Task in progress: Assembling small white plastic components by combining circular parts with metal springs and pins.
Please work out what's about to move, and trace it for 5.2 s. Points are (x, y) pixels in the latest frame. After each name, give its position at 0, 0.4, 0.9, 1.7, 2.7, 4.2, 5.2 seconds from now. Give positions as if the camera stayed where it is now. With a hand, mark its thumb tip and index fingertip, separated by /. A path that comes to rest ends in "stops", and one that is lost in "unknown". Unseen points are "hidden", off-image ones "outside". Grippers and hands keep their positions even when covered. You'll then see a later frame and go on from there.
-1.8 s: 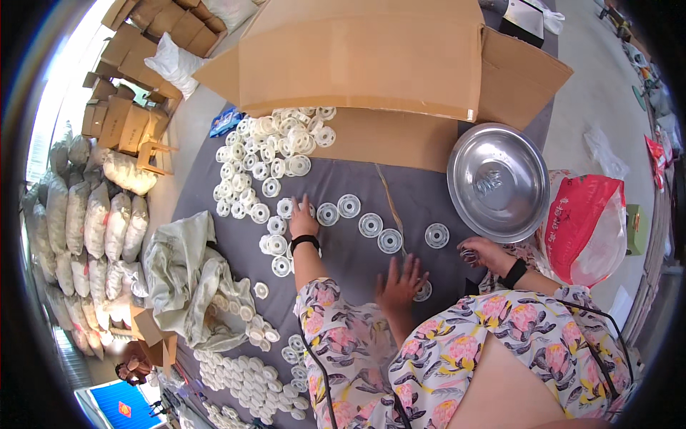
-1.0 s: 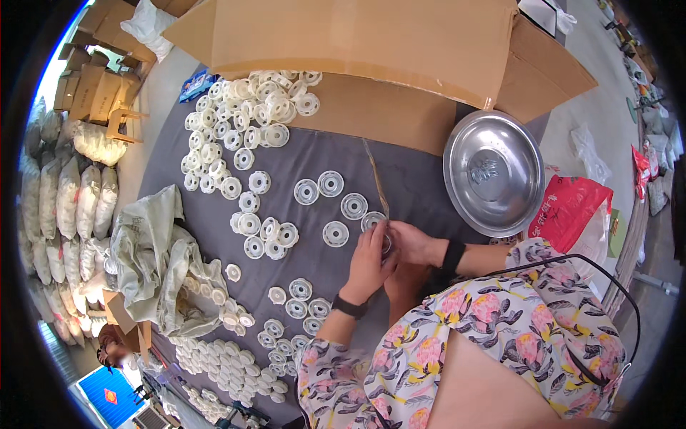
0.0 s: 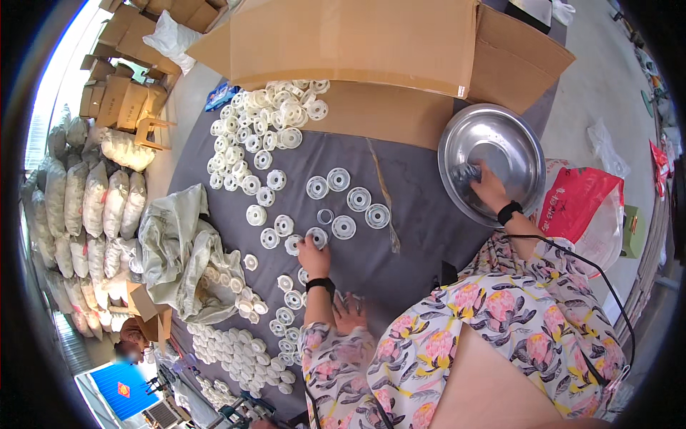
white plastic disc: (316, 238) (379, 254) stops
white plastic disc: (295, 246) (295, 246) (295, 246) (295, 246) (295, 246) (297, 249) (335, 265)
metal spring: (325, 217) (325, 217) (333, 222) (387, 207) (368, 234) (292, 264) hidden
small tangle of metal springs: (467, 173) (474, 171) (474, 174) (472, 200) (461, 245) (449, 253) (437, 256)
left hand: (325, 245)/(310, 236) (333, 220)/(318, 211) (342, 222)/(328, 212) (397, 215)/(378, 194) (364, 236)/(368, 236) (303, 264)/(286, 260) (342, 265)/(323, 260)
right hand: (473, 183)/(476, 162) (478, 180)/(483, 160) (475, 185)/(479, 164) (475, 186)/(467, 189) (453, 252)/(450, 231) (444, 259)/(442, 244) (438, 249)/(434, 244)

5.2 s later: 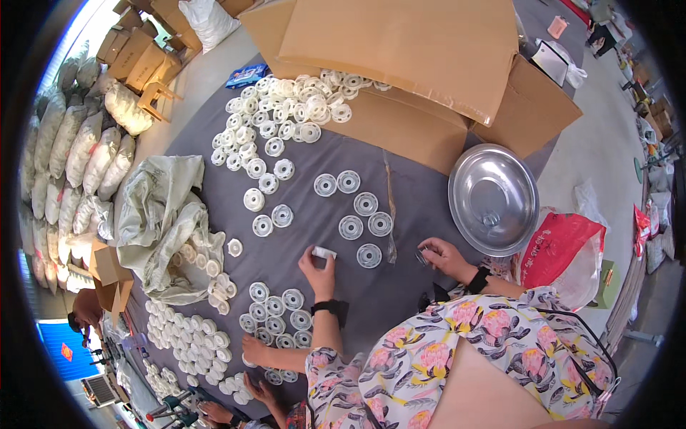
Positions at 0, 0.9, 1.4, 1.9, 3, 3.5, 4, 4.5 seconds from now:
white plastic disc: (324, 253) (334, 274) stops
white plastic disc: (263, 225) (263, 225) (266, 224) (318, 243) (337, 244) stops
small tangle of metal springs: (424, 255) (486, 205) (478, 221) (487, 203) (433, 273) (428, 273) (431, 264) (430, 261)
left hand: (330, 256)/(312, 247) (336, 278)/(322, 267) (279, 231)/(259, 217) (333, 253)/(310, 238) (437, 285)/(432, 264) (432, 278)/(419, 269) (438, 270)/(425, 265) (438, 263)/(427, 258)
right hand: (425, 252)/(421, 249) (479, 202)/(480, 196) (473, 226)/(477, 217) (476, 208)/(484, 195) (437, 265)/(423, 255) (435, 264)/(429, 272) (441, 255)/(432, 260) (442, 248)/(431, 252)

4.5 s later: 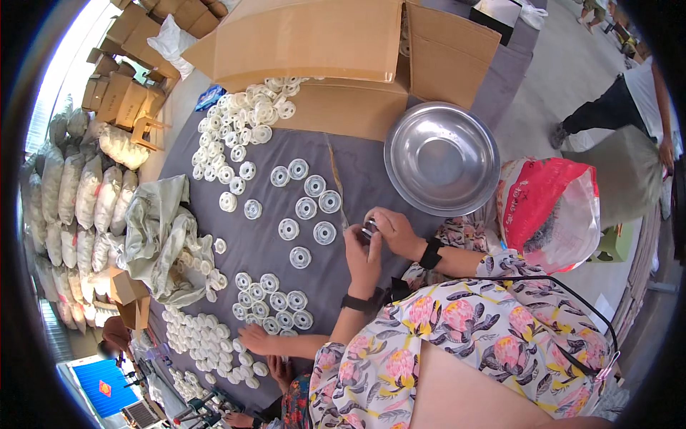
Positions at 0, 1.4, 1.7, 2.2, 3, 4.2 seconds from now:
small tangle of metal springs: (368, 231) (361, 248) (358, 251) (358, 250) (372, 250) (375, 240)
left hand: (376, 232)/(365, 228) (364, 262)/(351, 243) (353, 258)/(348, 242) (351, 255)/(349, 239) (374, 263)/(361, 244) (383, 252)/(366, 237)
right hand: (376, 216)/(370, 222) (366, 237)/(368, 245) (366, 249)/(368, 253) (373, 258)/(373, 253) (372, 245)/(381, 249) (372, 219)/(375, 231)

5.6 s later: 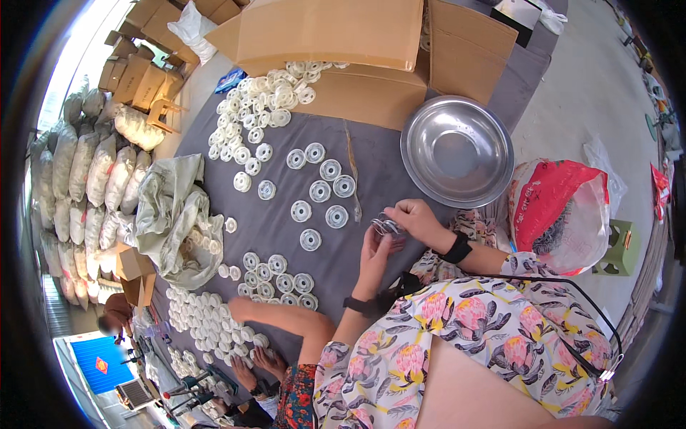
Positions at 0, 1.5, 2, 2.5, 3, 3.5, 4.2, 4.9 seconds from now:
white plastic disc: (301, 211) (301, 211) (301, 211) (301, 211) (301, 211) (301, 211) (301, 212) (319, 234)
small tangle of metal springs: (386, 225) (382, 223) (373, 217) (372, 226) (376, 229) (395, 218) (421, 203) (467, 170)
left hand: (385, 233)/(385, 221) (374, 239)/(370, 225) (357, 230)/(355, 217) (357, 232)/(359, 216) (355, 226)/(370, 226) (380, 229)/(392, 245) (305, 212)/(291, 209) (256, 164)/(231, 157)
right hand: (387, 210)/(401, 224) (387, 204)/(397, 215) (388, 232)/(391, 220) (380, 206)/(372, 210) (373, 208)/(374, 213) (339, 255)/(340, 253) (419, 186)/(414, 198) (471, 150)/(462, 161)

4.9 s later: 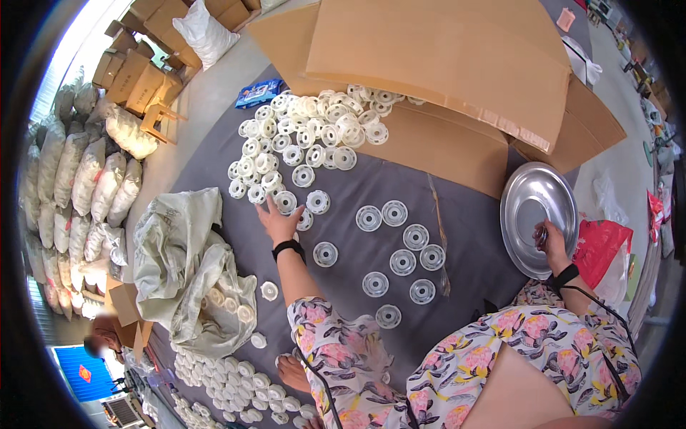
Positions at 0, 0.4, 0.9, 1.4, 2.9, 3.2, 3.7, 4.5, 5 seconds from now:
white plastic disc: (325, 254) (341, 275) (365, 298) (366, 293) hidden hidden hidden hidden hidden
white plastic disc: (289, 234) (303, 248) (333, 300) (339, 304) hidden hidden hidden hidden hidden
white plastic disc: (303, 220) (322, 262) (349, 280) stops
white plastic disc: (284, 203) (295, 243) stops
small tangle of metal springs: (541, 237) (523, 238) (523, 257) (523, 271) hidden hidden hidden hidden hidden
left hand: (299, 211)/(265, 198) (322, 251)/(303, 234) (344, 306)/(323, 290) (377, 304)/(373, 302) (344, 300)/(317, 297) (393, 299)/(375, 298) (438, 304)/(432, 287) unknown
right hand: (547, 219)/(537, 227) (527, 222)/(519, 231) (529, 239)/(518, 245) (531, 253)/(519, 260) (609, 256)/(608, 257) (592, 277)/(591, 282) (555, 277)/(554, 280) (550, 274)/(558, 272) (549, 268)/(556, 266)

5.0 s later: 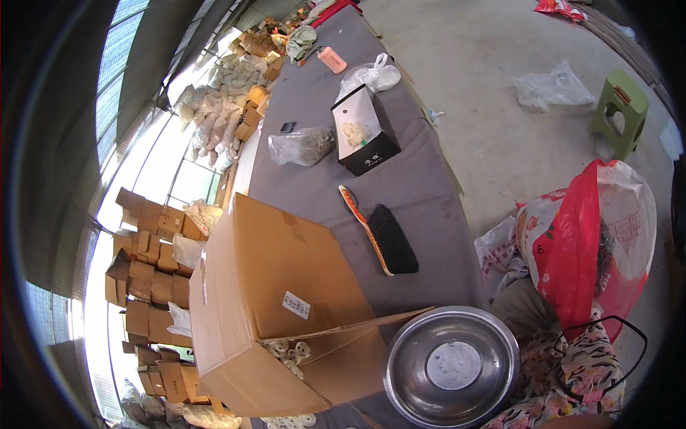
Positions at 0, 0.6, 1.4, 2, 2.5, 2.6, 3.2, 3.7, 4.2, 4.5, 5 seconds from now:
large bunch of metal springs: hidden hidden hidden hidden hidden hidden (593, 216) (452, 365) (476, 342) (444, 417) (461, 411)
right hand: (562, 269)/(567, 255) (558, 270)/(563, 257) (546, 282)/(551, 271) (551, 280)/(555, 270) (562, 271)/(565, 261) (568, 270)/(570, 260) (611, 233)/(613, 199) (473, 373)/(463, 350) (488, 328)/(480, 306) (439, 420)/(429, 415) outside

